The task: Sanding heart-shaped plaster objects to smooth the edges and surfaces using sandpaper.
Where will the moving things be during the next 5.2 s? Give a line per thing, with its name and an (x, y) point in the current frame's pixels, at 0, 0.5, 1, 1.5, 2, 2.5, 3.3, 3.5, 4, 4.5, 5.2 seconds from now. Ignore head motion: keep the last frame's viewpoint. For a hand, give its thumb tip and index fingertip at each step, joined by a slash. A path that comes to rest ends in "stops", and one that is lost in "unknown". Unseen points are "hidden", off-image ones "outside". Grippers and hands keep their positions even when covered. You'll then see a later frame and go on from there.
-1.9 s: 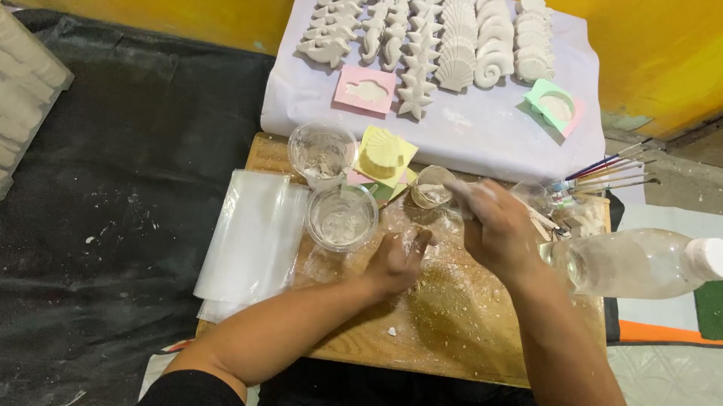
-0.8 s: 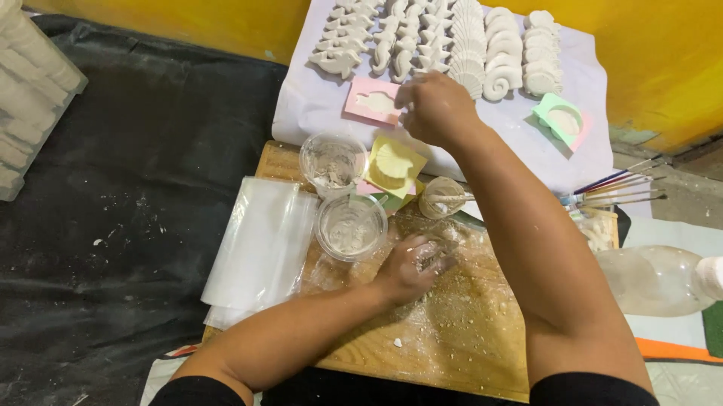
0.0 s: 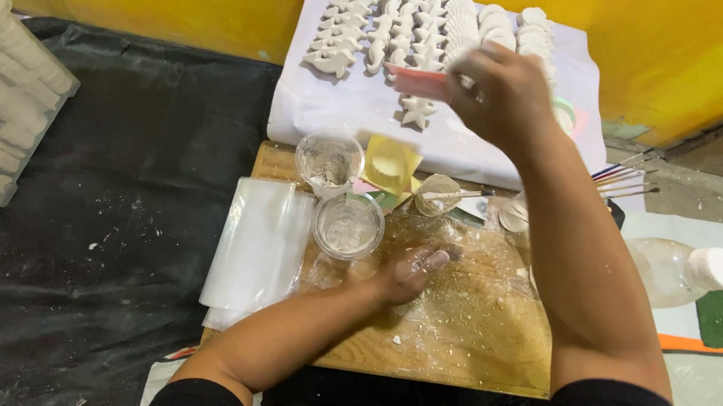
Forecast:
pink silicone fish mold: (419, 82) (448, 234) (444, 238) (448, 244) (457, 248) (457, 252) (457, 255) (455, 259) (454, 276) stops
white plaster fish: (419, 181) (450, 235) (445, 242) (448, 248) (455, 252) (456, 254) (457, 258) (456, 262) (452, 277) stops
left hand: (445, 257)/(457, 257) (417, 232)/(448, 242) (430, 249)/(433, 236) (425, 241)/(429, 247) (441, 240)/(438, 250) (441, 241)/(441, 252) (440, 245)/(438, 257) (445, 250)/(439, 259) (449, 249)/(439, 255) (455, 248)/(447, 256) (448, 246)/(445, 251)
right hand: (452, 72)/(457, 83) (468, 257)/(470, 260) (488, 240)/(480, 260) (471, 249)/(469, 263) (481, 246)/(476, 264) (480, 250)/(477, 268) (483, 252)/(481, 272) (479, 260)/(479, 278) (471, 266)/(475, 283) (475, 265)/(479, 279) (473, 262)/(480, 279)

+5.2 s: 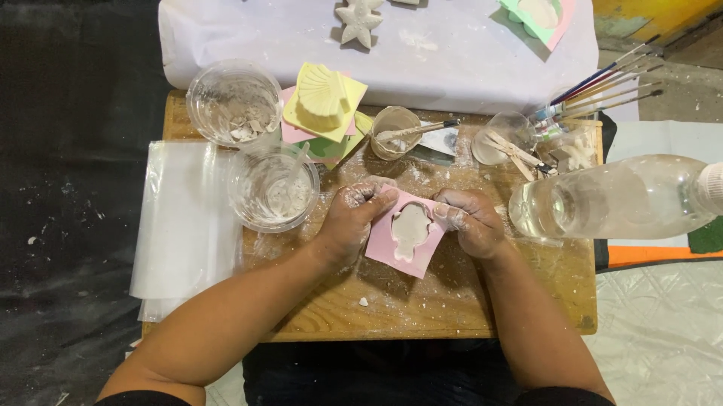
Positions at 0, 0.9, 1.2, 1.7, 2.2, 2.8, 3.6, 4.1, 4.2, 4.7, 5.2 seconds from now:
pink silicone fish mold: (407, 231) (400, 210) (417, 190) (422, 189) (412, 179) (416, 200) (417, 218) (415, 207) (411, 206) (413, 213) (413, 216)
white plaster fish: (408, 230) (400, 209) (418, 187) (424, 187) (413, 179) (411, 198) (414, 216) (419, 204) (415, 205) (416, 212) (417, 216)
left hand: (399, 197)/(396, 203) (382, 191)/(385, 201) (407, 205)/(396, 213) (407, 207)/(403, 207) (402, 211)/(397, 207) (369, 184)/(373, 186) (405, 197)/(394, 213) (413, 210)/(403, 210) (411, 207)/(403, 208) (408, 197)/(401, 201) (391, 196)/(389, 194)
right hand: (437, 208)/(448, 227) (418, 212)/(418, 229) (442, 200)/(436, 212) (445, 198)/(444, 215) (433, 205)/(438, 213) (448, 203)/(443, 210) (450, 189)/(443, 184) (442, 183)/(439, 195) stops

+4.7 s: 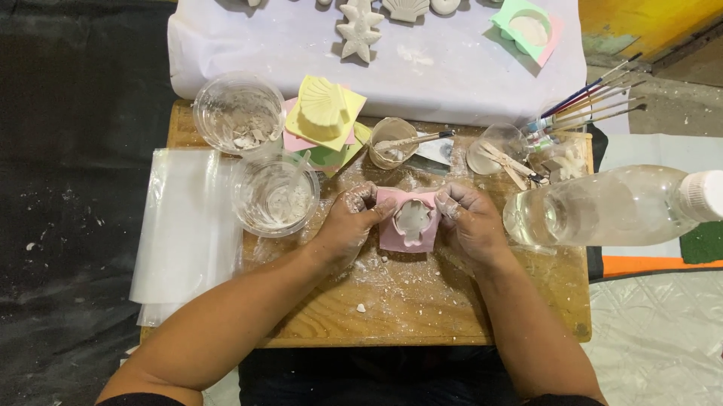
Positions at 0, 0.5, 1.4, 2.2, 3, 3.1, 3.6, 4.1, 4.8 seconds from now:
pink silicone fish mold: (409, 220) (410, 223) (407, 222) (426, 202) (430, 201) (431, 202) (447, 194) (441, 196) (454, 186)
white plaster fish: (412, 219) (413, 223) (411, 220) (417, 207) (399, 218) (399, 217) (401, 212) (394, 204) (404, 203)
left hand: (404, 203)/(398, 207) (388, 203)/(386, 201) (384, 205)/(386, 194) (428, 235)/(397, 196) (422, 241)/(394, 210) (421, 238)/(394, 205) (416, 239)/(389, 193) (396, 240)/(369, 192) (405, 240)/(390, 189)
right hand: (442, 197)/(442, 209) (441, 192)/(439, 205) (437, 190)/(431, 198) (463, 183)/(461, 195) (443, 210)/(442, 209) (456, 211)/(455, 210) (472, 215)/(464, 197) (419, 218)/(436, 190) (462, 194)/(460, 180)

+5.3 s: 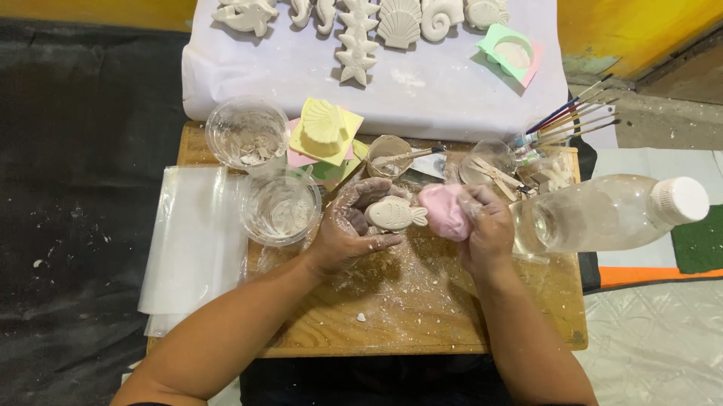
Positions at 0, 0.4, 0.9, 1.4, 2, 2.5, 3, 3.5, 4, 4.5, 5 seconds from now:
pink silicone fish mold: (445, 211) (417, 237) (411, 242) (424, 230) (419, 250) stops
white plaster fish: (395, 213) (390, 209) (386, 202) (386, 204) (404, 224) (405, 230) (405, 224) stops
green and pink silicone mold with plaster: (511, 54) (511, 54) (511, 54) (511, 54) (511, 54) (511, 54) (511, 54) (508, 52) (509, 48) (436, 65) (422, 74)
left hand: (398, 244)/(381, 182) (397, 239)/(380, 178) (392, 231)/(374, 179) (394, 231)/(373, 179) (388, 258)/(378, 206) (395, 261)/(390, 211) (393, 254)/(385, 207) (407, 258)/(398, 206) (404, 257)/(397, 208) (407, 256)/(401, 203) (406, 255)/(399, 201)
right hand: (467, 192)/(462, 195) (420, 208)/(411, 211) (421, 218)/(417, 203) (429, 245)/(428, 216) (435, 237)/(425, 206) (421, 239)/(414, 218) (461, 146)/(471, 144) (510, 70)/(516, 65) (496, 74)/(496, 77) (428, 86)/(430, 92) (428, 88)/(426, 75)

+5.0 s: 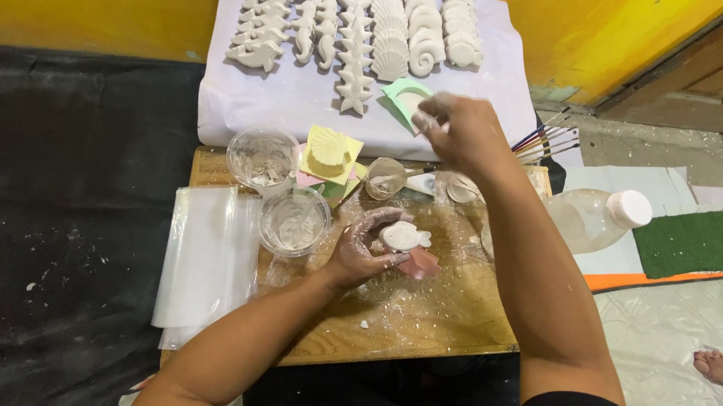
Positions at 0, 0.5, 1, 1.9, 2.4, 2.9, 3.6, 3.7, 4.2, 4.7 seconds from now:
white plaster fish: (404, 237) (406, 241) (411, 239) (467, 64) (459, 62) (462, 61) (465, 60) (467, 69) stops
left hand: (408, 264)/(399, 216) (409, 261)/(397, 215) (417, 271)/(400, 203) (416, 270)/(415, 221) (419, 266)/(416, 221) (421, 268)/(414, 222) (421, 267)/(416, 221) (418, 264)/(415, 216) (415, 246)/(407, 221) (401, 238)/(390, 230)
right hand: (422, 121)/(419, 109) (416, 256)/(412, 214) (411, 246)/(401, 225) (466, 78)/(472, 62) (455, 76)/(468, 55) (463, 72)/(468, 57) (464, 64)/(470, 54) (465, 49)/(475, 41) (473, 35)/(477, 32) (420, 279)/(423, 260)

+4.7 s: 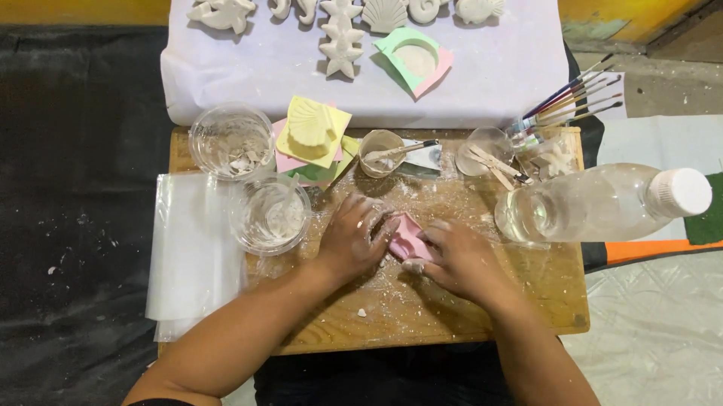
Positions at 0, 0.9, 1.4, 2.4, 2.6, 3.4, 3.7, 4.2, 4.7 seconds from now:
pink silicone fish mold: (410, 239) (391, 223) (397, 212) (394, 209) (394, 212) (406, 223) (400, 224) stops
left hand: (394, 224)/(382, 215) (346, 189)/(374, 234) (370, 206)/(377, 199) (366, 209)/(368, 196) (390, 217)/(382, 210) (379, 232)/(382, 234) (388, 238)/(392, 234) (393, 232)/(381, 226) (374, 210)/(385, 214)
right hand: (417, 268)/(422, 245) (400, 199)/(397, 214) (417, 193)/(401, 194) (393, 229)/(396, 188) (401, 214)/(403, 182) (427, 194)/(413, 182) (389, 222)/(396, 216) (397, 209)/(401, 231) (411, 209)/(391, 196)

